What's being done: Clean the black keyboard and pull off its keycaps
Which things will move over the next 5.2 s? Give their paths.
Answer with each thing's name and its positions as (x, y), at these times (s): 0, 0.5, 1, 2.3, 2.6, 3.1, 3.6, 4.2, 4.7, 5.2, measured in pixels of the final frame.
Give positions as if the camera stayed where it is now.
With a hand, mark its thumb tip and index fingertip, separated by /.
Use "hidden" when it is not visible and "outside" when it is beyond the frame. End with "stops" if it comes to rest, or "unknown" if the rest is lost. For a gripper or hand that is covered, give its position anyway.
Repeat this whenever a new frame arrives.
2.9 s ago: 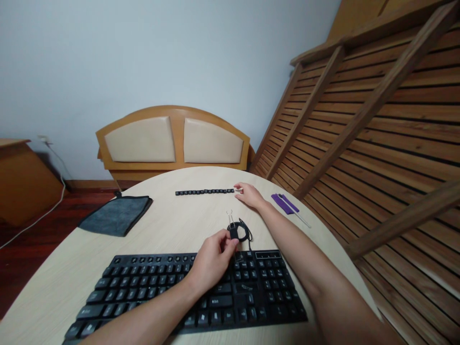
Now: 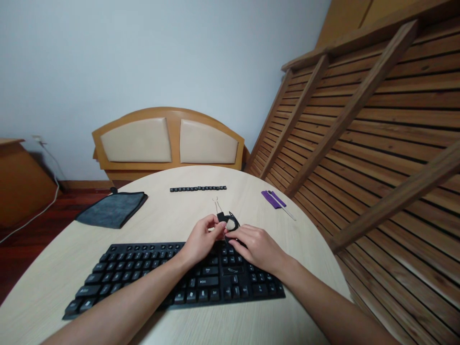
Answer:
black keyboard: (181, 274) (181, 274) (181, 274) (181, 274) (181, 274) (181, 274) (182, 275) (249, 269) (271, 270) (271, 270)
black wire keycap puller: (221, 218) (218, 216) (220, 218) (224, 222) (224, 222) (223, 221) (197, 200) (180, 217) (199, 224) (205, 230)
black keycap: hidden hidden (227, 235) (229, 187) stops
left hand: (228, 222)/(221, 230) (226, 221)/(222, 228) (227, 223)/(222, 230) (228, 227)/(225, 235) (229, 227)/(225, 235) (227, 223)/(225, 231) (206, 203)/(201, 210) (187, 221)/(186, 227) (201, 230)/(200, 233) (187, 237)/(190, 233)
right hand: (231, 243)/(223, 239) (230, 238)/(225, 236) (230, 241)/(225, 236) (231, 188)/(230, 187) (230, 188)/(229, 186) (237, 191)/(235, 188) (220, 257)/(218, 252) (282, 252)/(272, 246) (210, 240)/(207, 229) (193, 240)/(195, 242)

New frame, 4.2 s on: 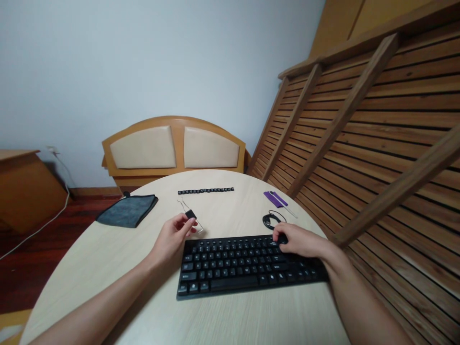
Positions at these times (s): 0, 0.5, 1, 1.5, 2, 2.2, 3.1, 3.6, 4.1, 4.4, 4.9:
black keyboard: (255, 263) (277, 261) stops
black wire keycap puller: (190, 216) (208, 221) (213, 227) (206, 232) (204, 231) (204, 232) (201, 243) (203, 236) (207, 228) (211, 223) (216, 217)
black keycap: (188, 258) (188, 258) (188, 258) (188, 258) (188, 258) (188, 258) hidden hidden (198, 243) (200, 235) (204, 234)
left hand: (197, 218)/(196, 225) (210, 226)/(209, 230) (198, 233)/(200, 230) (197, 259)/(199, 246) (195, 261)/(197, 248) (195, 261)/(198, 247) (193, 260)/(197, 248) (198, 255)/(198, 247) (200, 251)/(199, 250) (203, 243)/(203, 242) (204, 240)/(208, 235)
right hand: (285, 247)/(276, 242) (218, 235)/(215, 226) (203, 236)/(205, 237) (200, 240)/(199, 240) (198, 239)/(199, 242) (198, 240)/(197, 238) (197, 246)/(196, 252) (200, 239)/(204, 248) (202, 231)/(205, 240) (206, 224)/(209, 233) (209, 218)/(210, 225)

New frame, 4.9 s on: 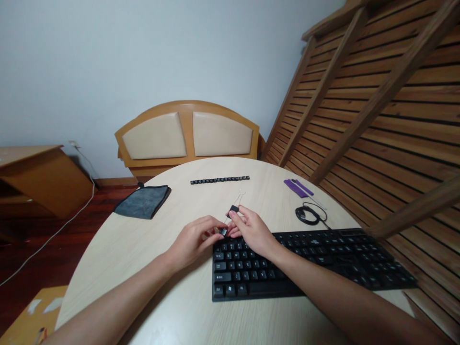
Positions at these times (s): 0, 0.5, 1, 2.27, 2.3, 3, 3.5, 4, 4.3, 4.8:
black keyboard: (310, 262) (310, 262) (310, 262) (310, 262) (310, 262) (310, 262) (310, 262) (307, 249) stops
black wire keycap puller: (234, 210) (237, 206) (233, 211) (230, 214) (230, 214) (230, 222) (230, 223) (224, 205) (232, 201) (231, 203)
black keycap: (224, 232) (220, 222) (189, 186) stops
left hand: (222, 235)/(226, 230) (216, 223)/(222, 218) (189, 187)/(189, 184) (190, 187)/(189, 184) (190, 187)/(189, 184) (215, 230)/(217, 226) (221, 263)/(221, 245) (220, 238)/(222, 224) (225, 230)/(229, 217) (224, 232)/(226, 221)
right hand: (227, 212)/(228, 219) (228, 207)/(229, 214) (226, 211)/(227, 220) (223, 215)/(224, 225) (223, 215)/(224, 225) (225, 225)/(225, 234) (225, 226)/(224, 233) (219, 207)/(221, 214) (227, 203)/(228, 210) (227, 206)/(229, 215)

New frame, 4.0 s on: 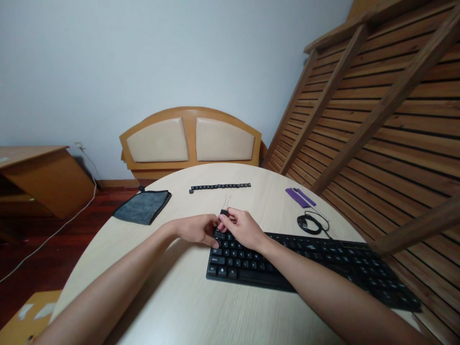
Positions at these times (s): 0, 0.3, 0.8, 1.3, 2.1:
left hand: (218, 249)/(221, 233) (224, 240)/(229, 226) (223, 242)/(225, 231) (224, 240)/(225, 230) (226, 236)/(225, 233)
right hand: (219, 216)/(220, 223) (227, 212)/(227, 219) (226, 215)/(228, 224) (224, 225)/(232, 236) (226, 218)/(226, 229)

